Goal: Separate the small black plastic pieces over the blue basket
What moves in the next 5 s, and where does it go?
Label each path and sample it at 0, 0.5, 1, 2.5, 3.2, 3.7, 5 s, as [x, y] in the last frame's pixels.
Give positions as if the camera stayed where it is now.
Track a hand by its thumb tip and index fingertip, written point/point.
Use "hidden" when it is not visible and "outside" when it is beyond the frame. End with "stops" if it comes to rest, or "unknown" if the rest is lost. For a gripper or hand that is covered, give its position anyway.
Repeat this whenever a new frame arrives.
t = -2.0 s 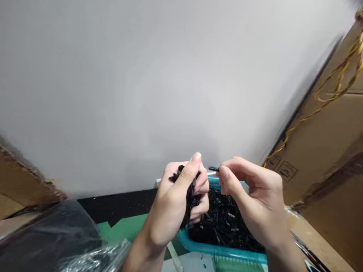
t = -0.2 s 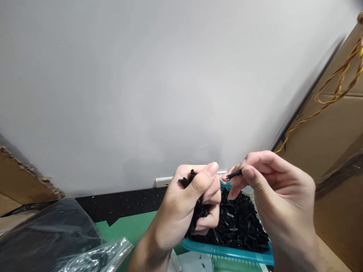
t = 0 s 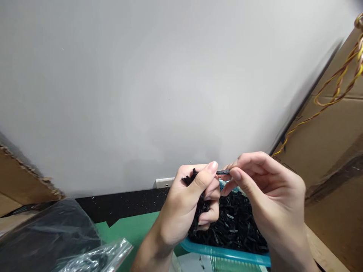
handful of small black plastic pieces: [199, 199] [198, 197] [197, 194] stops
small black plastic piece: [223, 172] [221, 172] [218, 172] [218, 167] [217, 166] [217, 168] [214, 172]
left hand: [224, 164]/[205, 196] [222, 164]/[204, 193] [217, 157]/[201, 190] [216, 158]/[204, 185] [215, 157]/[203, 183] [215, 158]/[202, 185] [213, 155]/[203, 183]
right hand: [229, 168]/[234, 171] [227, 168]/[223, 168] [222, 172]/[217, 176] [221, 172]/[215, 170] [220, 171]/[214, 171] [221, 170]/[213, 171] [220, 179]/[214, 167]

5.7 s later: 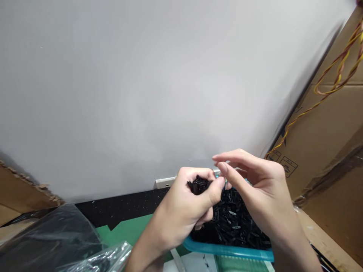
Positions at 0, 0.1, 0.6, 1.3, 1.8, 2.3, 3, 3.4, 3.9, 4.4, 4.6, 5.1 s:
handful of small black plastic pieces: [199, 186] [203, 189] [206, 195] [196, 200] [191, 197] [189, 195] [186, 194] [185, 194] [190, 180] [202, 184] [203, 185] [190, 199]
small black plastic piece: hidden hidden hidden [219, 167] [209, 166] [209, 167] [205, 166] [205, 166] [220, 162] hidden hidden hidden
small black plastic piece: hidden hidden hidden hidden hidden hidden hidden hidden hidden hidden [210, 178] [219, 169]
left hand: [232, 186]/[216, 194] [232, 194]/[218, 195] [233, 206]/[221, 202] [218, 162]/[203, 194] [215, 158]/[196, 188] [209, 153]/[198, 183] [202, 154]/[191, 184] [202, 156]/[191, 184] [224, 170]/[202, 189] [218, 187]/[219, 197] [226, 180]/[222, 188] [211, 158]/[197, 191]
right hand: [219, 164]/[212, 160] [217, 173]/[210, 175] [217, 183]/[218, 196] [213, 168]/[220, 170] [209, 171]/[209, 177] [208, 171]/[204, 171] [206, 172]/[205, 166] [206, 176]/[205, 163] [223, 160]/[220, 154] [208, 183]/[205, 192] [214, 171]/[213, 181] [218, 162]/[220, 169]

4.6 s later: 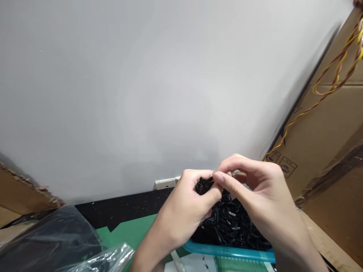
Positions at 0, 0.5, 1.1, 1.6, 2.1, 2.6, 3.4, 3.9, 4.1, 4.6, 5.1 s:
handful of small black plastic pieces: [203, 187] [190, 202] [189, 200] [188, 198] [188, 199] [189, 198] [206, 186] [195, 192] [194, 198] [192, 194] [192, 192]
small black plastic piece: [210, 181] [219, 171] [208, 167] [208, 168] [210, 169] [211, 165] hidden hidden hidden hidden hidden
small black plastic piece: hidden hidden hidden hidden hidden hidden hidden [223, 169] [221, 170] [212, 166] [211, 166]
left hand: [226, 182]/[223, 190] [211, 161]/[197, 194] [206, 158]/[198, 189] [203, 158]/[196, 189] [207, 159]/[198, 186] [208, 157]/[198, 188] [222, 188]/[215, 196] [219, 167]/[207, 198] [215, 164]/[208, 193] [209, 154]/[207, 182] [208, 154]/[205, 181]
right hand: [214, 174]/[213, 183] [218, 164]/[220, 171] [212, 164]/[209, 171] [214, 165]/[207, 166] [215, 166]/[215, 165] [217, 165]/[219, 159] [213, 180]/[206, 186] [225, 161]/[226, 169] [224, 164]/[223, 165] [217, 165]/[216, 164] [213, 170]/[214, 163]

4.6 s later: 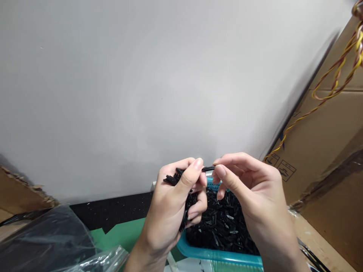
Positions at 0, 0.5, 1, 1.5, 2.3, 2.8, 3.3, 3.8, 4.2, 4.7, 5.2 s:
handful of small black plastic pieces: [187, 196] [187, 195] [187, 194] [197, 185] [185, 193] [186, 202] [184, 199] [184, 200] [180, 195] [182, 196] [182, 198]
small black plastic piece: hidden hidden hidden hidden [217, 169] [210, 170] [205, 169] [205, 167] [200, 165] [201, 166] [203, 168]
left hand: [206, 156]/[203, 184] [205, 156]/[200, 184] [206, 157]/[200, 183] [222, 185]/[211, 191] [215, 172]/[201, 192] [208, 162]/[204, 193] [205, 160]/[196, 191] [207, 161]/[198, 191] [201, 162]/[191, 188] [201, 163]/[194, 191] [203, 159]/[194, 192]
right hand: [213, 167]/[212, 167] [209, 172]/[211, 165] [211, 169]/[205, 169] [221, 166]/[217, 166] [220, 169]/[222, 166] [210, 174]/[215, 174] [207, 172]/[204, 169] [209, 162]/[206, 174] [209, 161]/[200, 168] [206, 165]/[200, 169] [207, 167]/[206, 176]

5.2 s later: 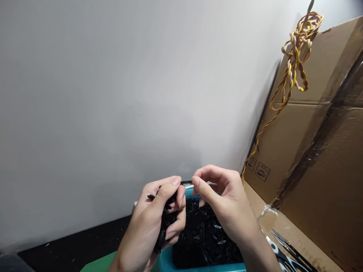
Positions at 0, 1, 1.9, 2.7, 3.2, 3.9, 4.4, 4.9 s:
handful of small black plastic pieces: [166, 216] [167, 215] [179, 199] [172, 215] [172, 215] [170, 215] [170, 210] [172, 214]
left hand: [185, 174]/[179, 207] [186, 175]/[178, 206] [196, 194]/[192, 206] [192, 174]/[192, 202] [190, 174]/[190, 202] [185, 173]/[187, 199] [181, 167]/[181, 195] [180, 169]/[186, 197]
right hand: [190, 181]/[189, 190] [190, 179]/[187, 181] [186, 191]/[180, 200] [194, 175]/[191, 173] [199, 173]/[192, 172] [192, 181]/[188, 178] [194, 177]/[191, 174] [178, 201]/[170, 206]

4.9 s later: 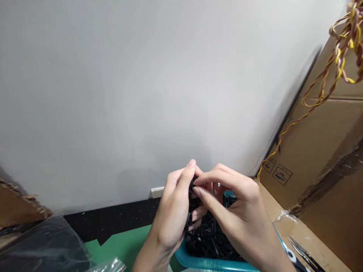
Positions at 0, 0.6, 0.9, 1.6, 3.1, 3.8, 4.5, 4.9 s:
handful of small black plastic pieces: [192, 201] [188, 201] [190, 203] [189, 206] [188, 210] [187, 208] [193, 207] [194, 207]
left hand: [200, 160]/[204, 187] [200, 159]/[197, 183] [205, 161]/[199, 186] [210, 168]/[203, 190] [206, 168]/[201, 194] [205, 166]/[202, 190] [200, 164]/[200, 190] [203, 165]/[198, 190]
right hand: [198, 190]/[191, 193] [211, 171]/[206, 174] [210, 170]/[205, 175] [215, 171]/[213, 174] [215, 174]/[215, 189] [216, 173]/[218, 189] [198, 201]/[193, 208] [199, 203]/[193, 203]

